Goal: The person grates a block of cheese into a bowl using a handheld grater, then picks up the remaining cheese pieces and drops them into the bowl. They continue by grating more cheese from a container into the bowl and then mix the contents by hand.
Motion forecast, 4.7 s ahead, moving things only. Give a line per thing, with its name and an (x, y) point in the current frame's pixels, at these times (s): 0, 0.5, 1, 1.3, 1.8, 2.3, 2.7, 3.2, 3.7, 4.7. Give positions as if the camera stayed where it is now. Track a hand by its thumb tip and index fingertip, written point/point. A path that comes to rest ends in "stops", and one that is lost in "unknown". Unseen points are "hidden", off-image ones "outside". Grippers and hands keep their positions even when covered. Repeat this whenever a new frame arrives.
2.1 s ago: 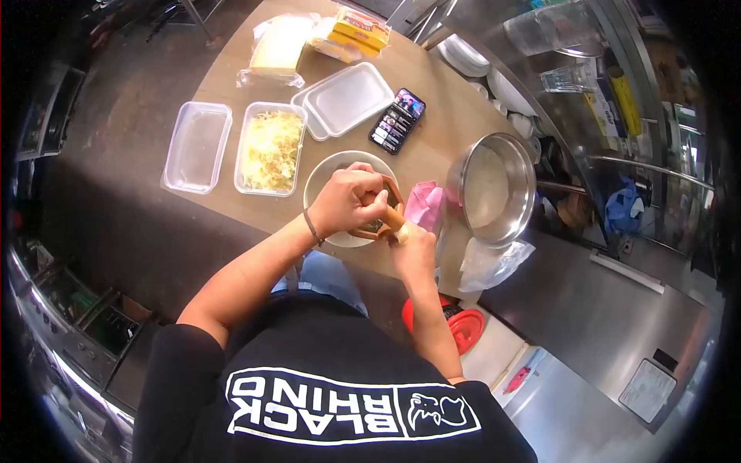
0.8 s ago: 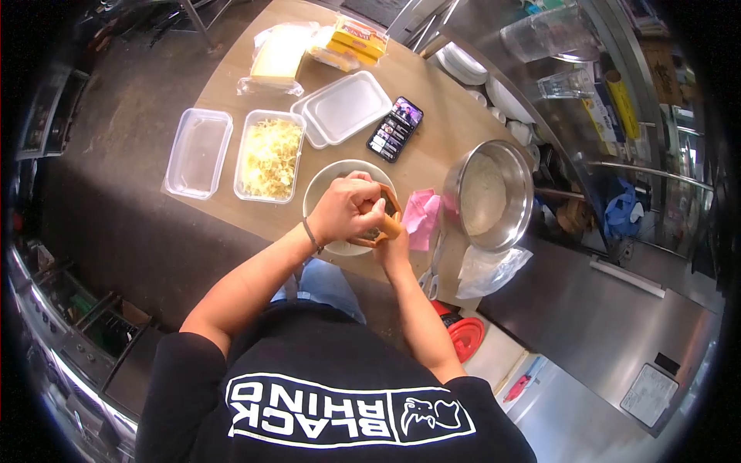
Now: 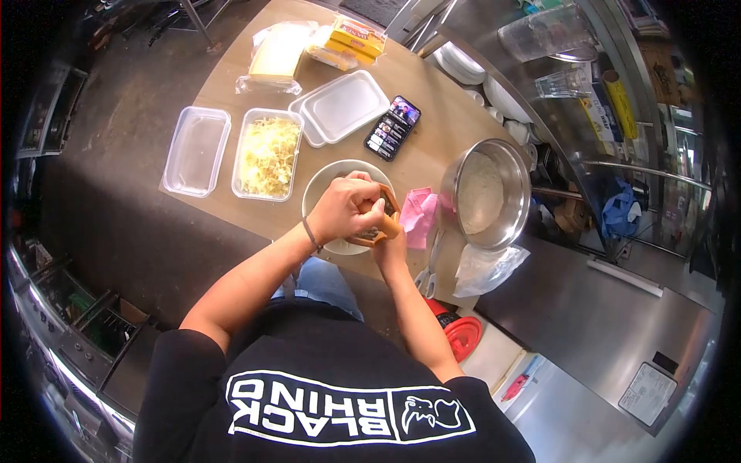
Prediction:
right hand: (371, 228)/(372, 218) (388, 237)/(390, 226) (374, 225)/(376, 216) (389, 241)/(394, 230) (376, 223)/(374, 215) (390, 236)/(389, 227) (378, 228)/(380, 218) (380, 235)/(384, 225) (385, 238)/(385, 226) (392, 241)/(390, 231)

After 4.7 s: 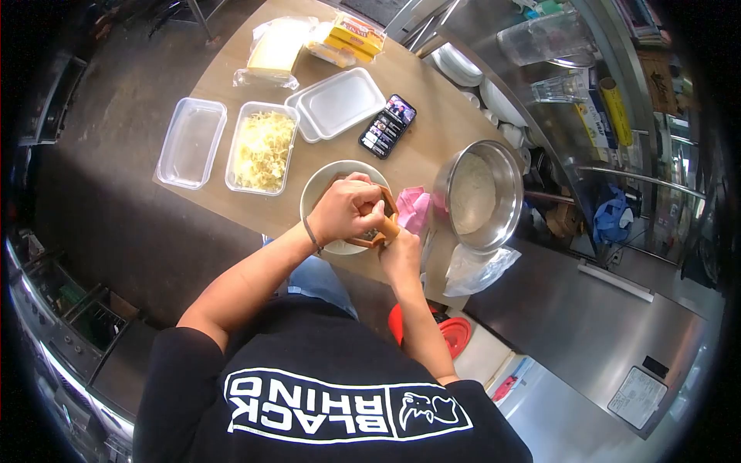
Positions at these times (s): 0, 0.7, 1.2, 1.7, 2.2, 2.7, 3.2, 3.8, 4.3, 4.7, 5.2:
box grater with orange-brown handle: (373, 218) (373, 219) (368, 212) (388, 233) (378, 227) (373, 224) (374, 224) (373, 225) (370, 216) (371, 217) (364, 218)
unwrapped piece of cheese: hidden hidden (390, 228) (395, 236) (392, 222) (392, 235) (400, 242) (373, 219) (384, 223) (372, 217) (383, 231)
left hand: (380, 203)/(364, 208) (378, 203)/(364, 208) (337, 178)/(339, 192) (367, 205)/(369, 217) (371, 211)/(369, 218) (370, 212)/(363, 220) (370, 212)/(363, 219) (364, 209)/(363, 216) (356, 203)/(353, 211) (360, 207)/(357, 212) (362, 204)/(350, 211)
right hand: (384, 239)/(382, 229) (372, 234)/(375, 224) (385, 236)/(391, 223) (410, 221)/(397, 218) (402, 213)/(389, 212) (406, 208)/(390, 209) (418, 215)/(401, 211) (385, 195)/(372, 196) (382, 236)/(386, 218) (374, 228)/(373, 223) (388, 233)/(386, 232)

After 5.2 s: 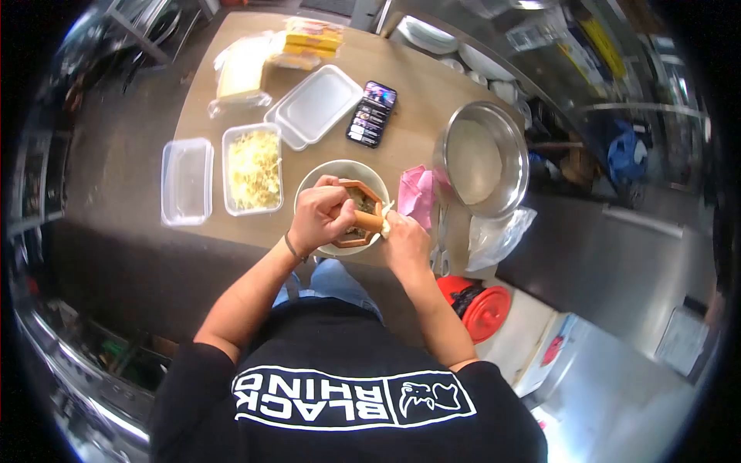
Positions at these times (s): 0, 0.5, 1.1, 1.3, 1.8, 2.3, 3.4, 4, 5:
box grater with orange-brown handle: (357, 214) (348, 211) (349, 209) (349, 209) (351, 209) (355, 210) (351, 216) (357, 218) (341, 210)
unwrapped piece of cheese: (386, 221) (383, 216) (380, 211) (372, 220) (367, 224) (372, 222) (380, 216) stops
left hand: (351, 201)/(341, 210) (345, 198)/(335, 209) (313, 196)/(320, 205) (317, 195)/(324, 204) (318, 196)/(324, 203) (327, 197)/(332, 202) (332, 193)/(336, 201) (337, 193)/(339, 203) (309, 182)/(315, 190)
right hand: (390, 222)/(388, 221) (381, 215)/(376, 203) (387, 209)/(383, 204) (386, 193)/(381, 192) (378, 215)/(370, 208) (386, 207)/(383, 204) (373, 245)/(378, 215) (376, 225)/(374, 206) (397, 236)/(397, 222)

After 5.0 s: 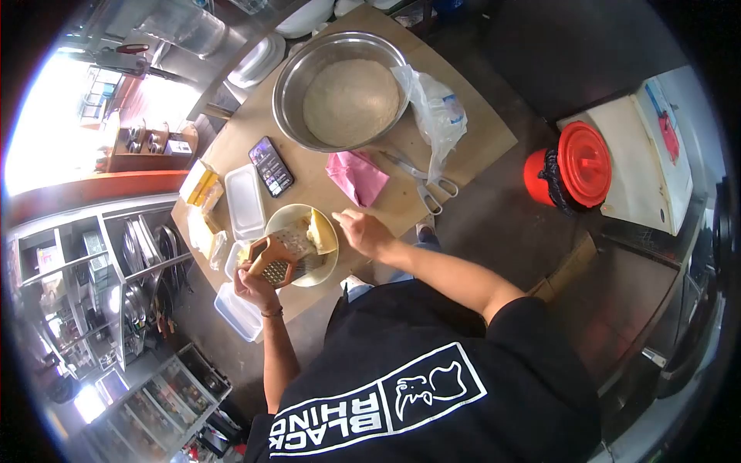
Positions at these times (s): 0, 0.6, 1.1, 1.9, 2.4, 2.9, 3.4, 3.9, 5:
box grater with orange-brown handle: (284, 257) (278, 255) (270, 264) (257, 281) (254, 282) (254, 284) (253, 282) stops
unwrapped piece of cheese: (321, 231) (321, 231) (310, 228) (314, 242) (311, 242) (308, 243) (305, 243) hidden hidden
left hand: (240, 270)/(253, 267) (243, 269)/(256, 265) (241, 272)/(251, 269) (244, 274)/(248, 274) (242, 275)/(247, 276) (242, 276)/(247, 281) (241, 275)/(246, 281) (244, 275)/(250, 280) (247, 274)/(252, 280)
right hand: (338, 228)/(334, 217) (342, 224)/(330, 213) (319, 242)/(308, 219) (314, 242)/(311, 239) (306, 236)/(307, 232) (305, 250)/(305, 243) (301, 244)/(303, 244) (317, 241)/(315, 238) (306, 247)/(305, 244)

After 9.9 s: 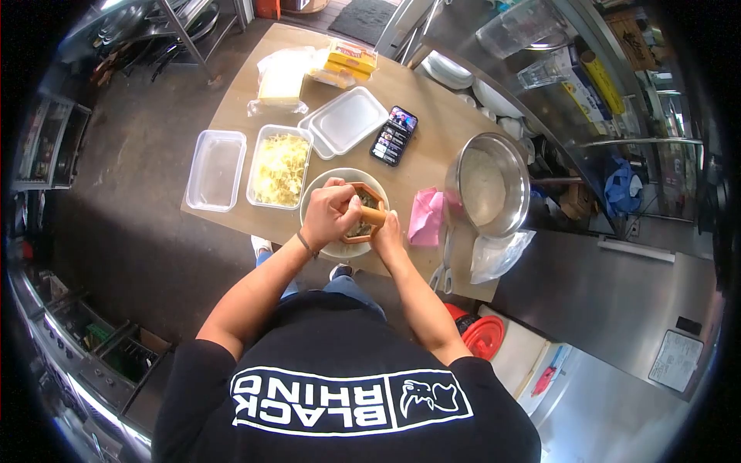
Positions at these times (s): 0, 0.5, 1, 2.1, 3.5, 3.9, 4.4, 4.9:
unwrapped piece of cheese: hidden hidden hidden hidden (395, 222) (400, 224) (389, 214) (390, 208)
left hand: (357, 200)/(348, 207) (353, 198)/(351, 205) (357, 199)/(347, 206) (357, 199)/(350, 206) (339, 207)/(342, 212) (318, 203)/(325, 213) (313, 198)/(321, 207) (313, 200)/(321, 207)
right hand: (373, 223)/(371, 219) (376, 225)/(374, 222) (382, 226)/(376, 214) (372, 223)/(372, 213) (393, 231)/(398, 221) (398, 230)/(403, 221) (390, 221)/(396, 205) (383, 222)/(381, 215)

